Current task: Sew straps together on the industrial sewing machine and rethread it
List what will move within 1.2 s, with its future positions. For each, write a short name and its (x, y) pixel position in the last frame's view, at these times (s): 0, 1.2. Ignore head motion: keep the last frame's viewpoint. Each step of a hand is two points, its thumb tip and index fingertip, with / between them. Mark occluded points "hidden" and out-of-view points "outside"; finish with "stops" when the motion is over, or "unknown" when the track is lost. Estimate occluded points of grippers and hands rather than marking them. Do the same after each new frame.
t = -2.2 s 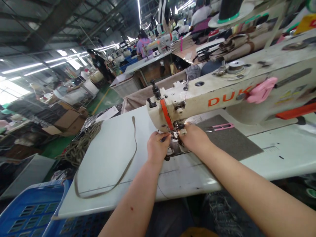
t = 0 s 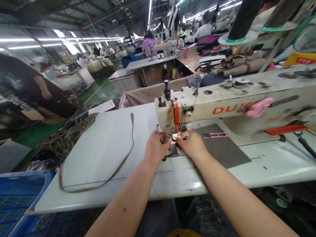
thin dark sewing thread: (154, 187) (189, 152)
right hand: (179, 138)/(180, 139) (214, 161)/(221, 164)

